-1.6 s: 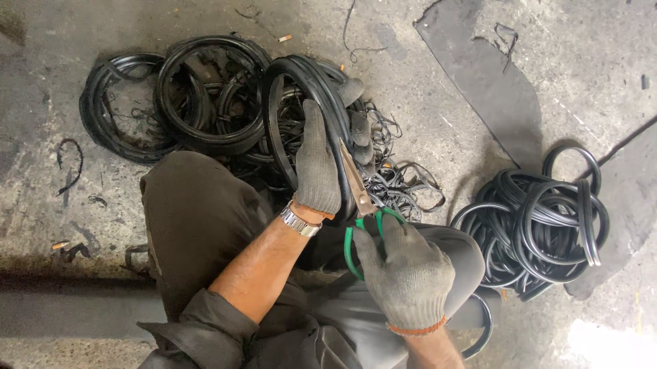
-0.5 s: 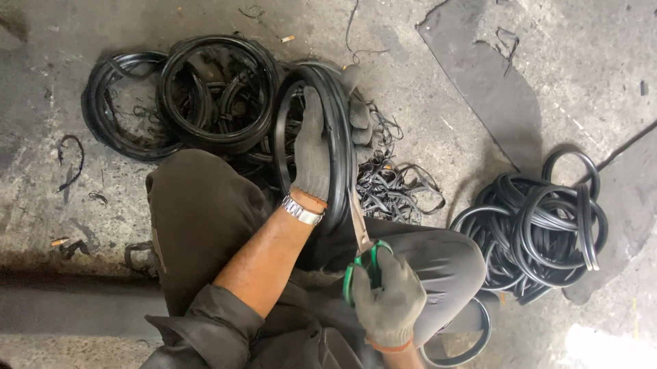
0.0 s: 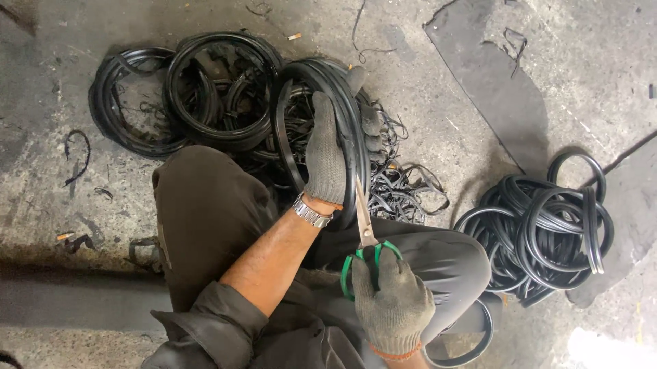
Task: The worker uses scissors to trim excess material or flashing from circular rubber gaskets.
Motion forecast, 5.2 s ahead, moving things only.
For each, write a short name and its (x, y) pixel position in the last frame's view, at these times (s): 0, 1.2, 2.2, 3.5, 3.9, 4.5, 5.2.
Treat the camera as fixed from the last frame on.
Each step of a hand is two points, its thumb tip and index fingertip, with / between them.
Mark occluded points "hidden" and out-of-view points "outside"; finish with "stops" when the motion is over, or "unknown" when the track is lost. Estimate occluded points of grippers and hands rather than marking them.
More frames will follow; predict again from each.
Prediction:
green-handled scissors: (366, 234) (385, 231) (380, 226) (378, 224) (382, 208) (429, 202) (381, 238)
black rubber ring gasket: (320, 141) (349, 147) (341, 149) (342, 149) (342, 146) (344, 150) (323, 159)
left hand: (322, 103)/(357, 88) (358, 121)/(393, 110) (352, 121)/(386, 108) (356, 117)/(389, 105) (362, 135)/(381, 149) (338, 125)/(386, 103) (303, 102)/(364, 79)
right hand: (356, 258)/(381, 249) (375, 254)/(403, 242) (373, 248)/(394, 232) (372, 247)/(389, 234) (368, 234)/(396, 224) (418, 222)/(412, 212) (370, 258)/(389, 239)

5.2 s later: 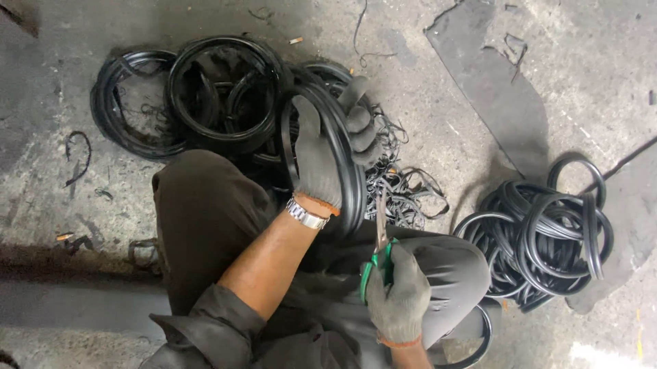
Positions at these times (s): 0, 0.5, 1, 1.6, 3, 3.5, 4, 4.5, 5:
green-handled scissors: (381, 240) (364, 238) (367, 231) (380, 203) (374, 230) (379, 211) (398, 195) (376, 237) (365, 236)
black rubber ring gasket: (323, 159) (322, 154) (319, 149) (330, 152) (331, 153) (332, 152) (351, 157) (332, 153) (338, 154)
left hand: (305, 101)/(366, 80) (294, 93)/(356, 70) (300, 93)/(360, 87) (333, 110)/(393, 108) (323, 106)/(386, 107) (332, 115)/(393, 113) (349, 129)/(412, 125) (310, 94)/(382, 96) (308, 88)/(377, 92)
right hand: (370, 260)/(389, 241) (354, 262)/(379, 252) (358, 256)/(383, 246) (372, 229)/(394, 227) (367, 257)/(387, 245) (369, 237)/(397, 230) (370, 227)/(386, 214) (367, 264)/(386, 245) (356, 258)/(380, 250)

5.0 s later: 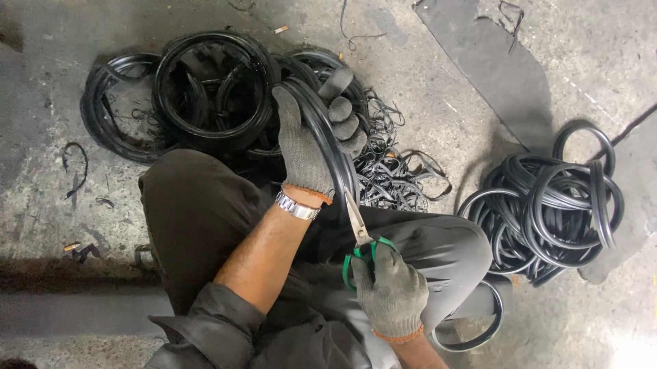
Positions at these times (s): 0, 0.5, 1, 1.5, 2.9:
green-handled scissors: (361, 234) (362, 233) (364, 233) (362, 221) (366, 216)
right hand: (354, 257)/(378, 247) (355, 256)/(378, 242) (357, 258)/(376, 243) (356, 246)/(383, 235) (360, 243)/(384, 232)

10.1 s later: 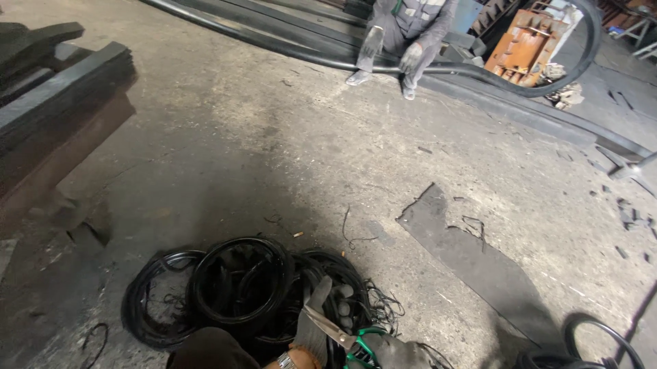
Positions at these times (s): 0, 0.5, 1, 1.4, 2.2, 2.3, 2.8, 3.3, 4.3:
green-handled scissors: hidden (378, 334) outside outside outside outside outside outside (362, 368)
black rubber ring gasket: (320, 320) (310, 313) (316, 307) (310, 296) (309, 304) (312, 308) (314, 308) (315, 310) (321, 315)
left hand: (323, 312)/(342, 324) (314, 261)/(338, 273) (299, 253)/(340, 261) (295, 249)/(336, 253) (298, 268)/(338, 268) (308, 265)/(346, 270) (304, 267)/(345, 272) (309, 268)/(339, 275) (325, 290)/(348, 299)

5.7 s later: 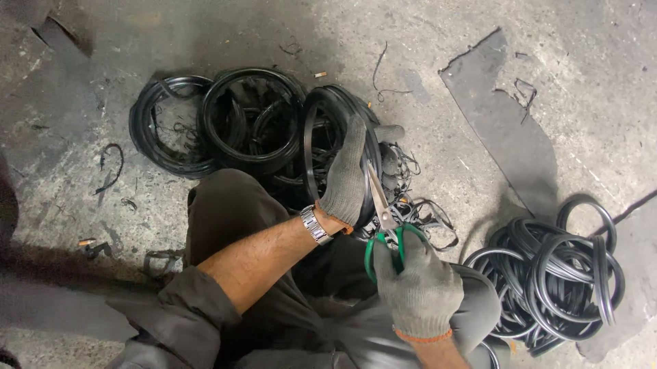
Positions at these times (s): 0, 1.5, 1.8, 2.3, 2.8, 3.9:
green-handled scissors: (386, 217) (390, 210) (425, 206) (396, 257) (376, 245) (377, 226)
black rubber ring gasket: (341, 157) (346, 161) (356, 163) (356, 173) (341, 162) (330, 155)
left hand: (356, 137)/(372, 157) (367, 147)/(390, 158) (369, 140)/(413, 159) (344, 117)/(407, 137) (338, 122)/(379, 125) (347, 155)/(356, 159)
right hand: (378, 245)/(408, 233) (381, 237)/(412, 227) (422, 227)/(423, 222) (393, 280)/(406, 266) (367, 269)/(395, 257) (368, 251)/(398, 242)

